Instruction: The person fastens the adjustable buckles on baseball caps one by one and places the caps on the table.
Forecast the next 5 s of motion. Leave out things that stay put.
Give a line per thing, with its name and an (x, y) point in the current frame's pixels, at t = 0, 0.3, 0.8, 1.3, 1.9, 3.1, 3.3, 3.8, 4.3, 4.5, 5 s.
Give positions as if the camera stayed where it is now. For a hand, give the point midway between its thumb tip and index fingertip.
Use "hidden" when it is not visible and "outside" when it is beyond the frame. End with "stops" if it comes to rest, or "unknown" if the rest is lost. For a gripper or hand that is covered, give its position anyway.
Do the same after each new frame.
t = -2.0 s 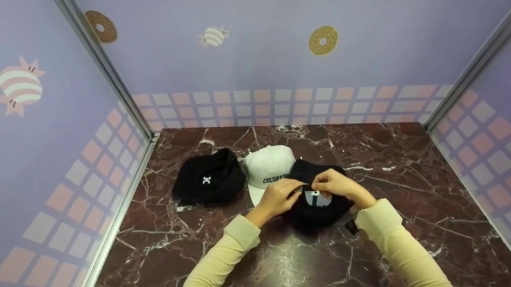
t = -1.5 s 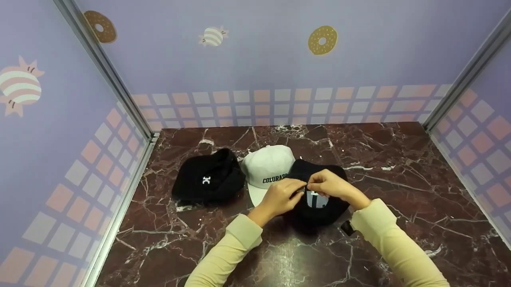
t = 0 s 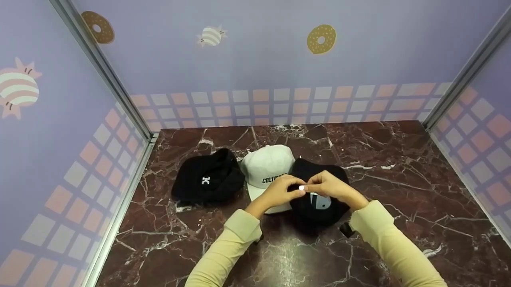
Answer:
black baseball cap with R logo: (319, 194) (320, 194) (321, 193) (322, 194) (318, 193) (324, 188) (324, 183) (322, 185) (316, 197) (314, 203) (312, 207)
left hand: (302, 185) (302, 186) (300, 187) (295, 186) (280, 183) (291, 173) (289, 171) (286, 166) (279, 173) (276, 178) (278, 181)
right hand: (303, 188) (303, 188) (306, 184) (322, 182) (340, 195) (348, 174) (348, 166) (350, 156) (341, 163) (338, 168) (334, 167)

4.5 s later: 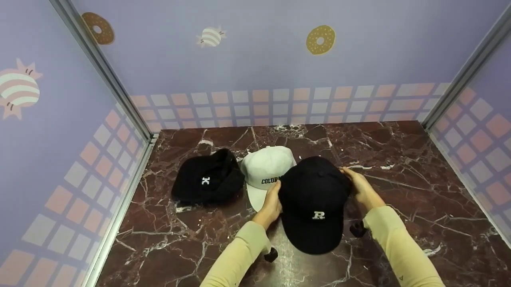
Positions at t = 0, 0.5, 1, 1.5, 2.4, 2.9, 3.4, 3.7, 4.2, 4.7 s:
black baseball cap with R logo: (314, 203) (312, 207) (312, 209) (312, 213) (313, 222) (313, 229) (309, 233) (312, 232) (316, 228) (315, 227)
left hand: (276, 178) (278, 181) (279, 182) (278, 182) (278, 184) (278, 182) (280, 188) (283, 187) (296, 188) (290, 187)
right hand: (337, 168) (334, 167) (317, 163) (310, 177) (312, 189) (309, 195) (305, 196) (305, 193) (310, 184) (312, 175)

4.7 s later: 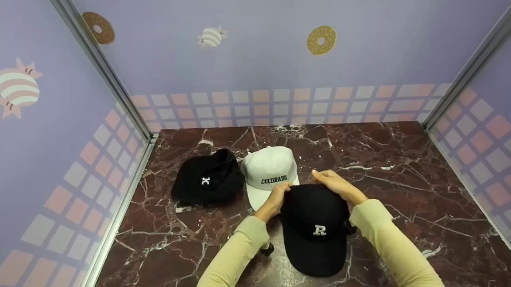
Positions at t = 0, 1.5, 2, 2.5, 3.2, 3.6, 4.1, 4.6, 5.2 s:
black baseball cap with R logo: (315, 227) (316, 231) (317, 225) (319, 221) (320, 222) (321, 222) (324, 222) (330, 218) (333, 204)
left hand: (290, 188) (285, 197) (290, 192) (284, 186) (287, 176) (284, 182) (287, 185) (299, 182) (305, 170)
right hand: (312, 175) (332, 203) (332, 189) unknown

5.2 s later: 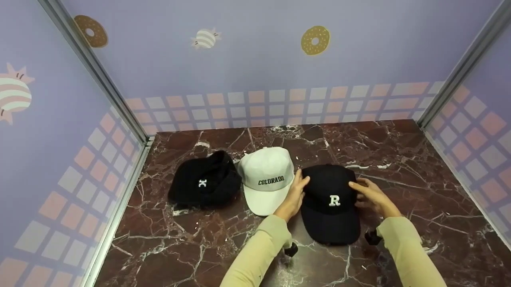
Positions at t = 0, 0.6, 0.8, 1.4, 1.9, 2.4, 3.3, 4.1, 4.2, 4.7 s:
black baseball cap with R logo: (330, 203) (329, 199) (329, 200) (327, 190) (326, 181) stops
left hand: (302, 170) (309, 200) (313, 214) (312, 208) (308, 199) (312, 197) (291, 171) (233, 164) (231, 166) (227, 169)
right hand: (351, 178) (356, 183) (351, 188) (344, 186) (342, 181) (341, 178) (351, 180) stops

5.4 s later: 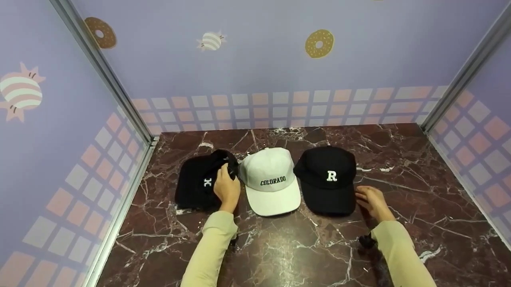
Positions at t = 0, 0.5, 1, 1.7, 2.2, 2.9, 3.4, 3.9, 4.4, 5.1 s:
black baseball cap with R logo: (327, 179) (327, 179) (327, 179) (327, 179) (327, 179) (327, 179) (327, 179) (327, 179) (333, 173) (334, 169)
black baseball cap with small white emblem: (206, 179) (216, 171) (248, 160) (279, 167) (289, 185) (293, 198) (295, 204) (299, 209) (309, 214) (310, 209)
white Colorado baseball cap: (271, 181) (271, 181) (271, 181) (271, 181) (271, 181) (271, 181) (271, 181) (271, 181) (264, 176) (264, 168)
left hand: (228, 166) (229, 158) (242, 154) (287, 177) (305, 207) (309, 232) (282, 182) (266, 186) (278, 191) (278, 188)
right hand: (353, 184) (354, 184) (353, 185) (353, 185) (358, 184) (317, 186) (312, 194) (316, 201) (325, 198) (330, 190)

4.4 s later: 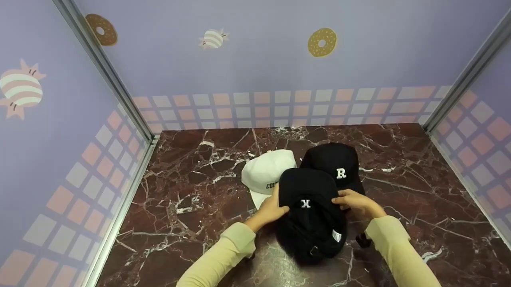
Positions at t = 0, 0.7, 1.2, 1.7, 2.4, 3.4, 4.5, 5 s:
black baseball cap with small white emblem: (311, 214) (311, 209) (304, 204) (304, 202) (304, 200) (303, 201) stops
white Colorado baseball cap: (266, 176) (265, 168) (259, 164) stops
left hand: (280, 191) (279, 188) (274, 184) (272, 179) (300, 215) (285, 209) (278, 178) (277, 183)
right hand: (326, 198) (332, 190) (324, 184) (324, 175) (304, 209) (316, 222) (317, 205) (324, 202)

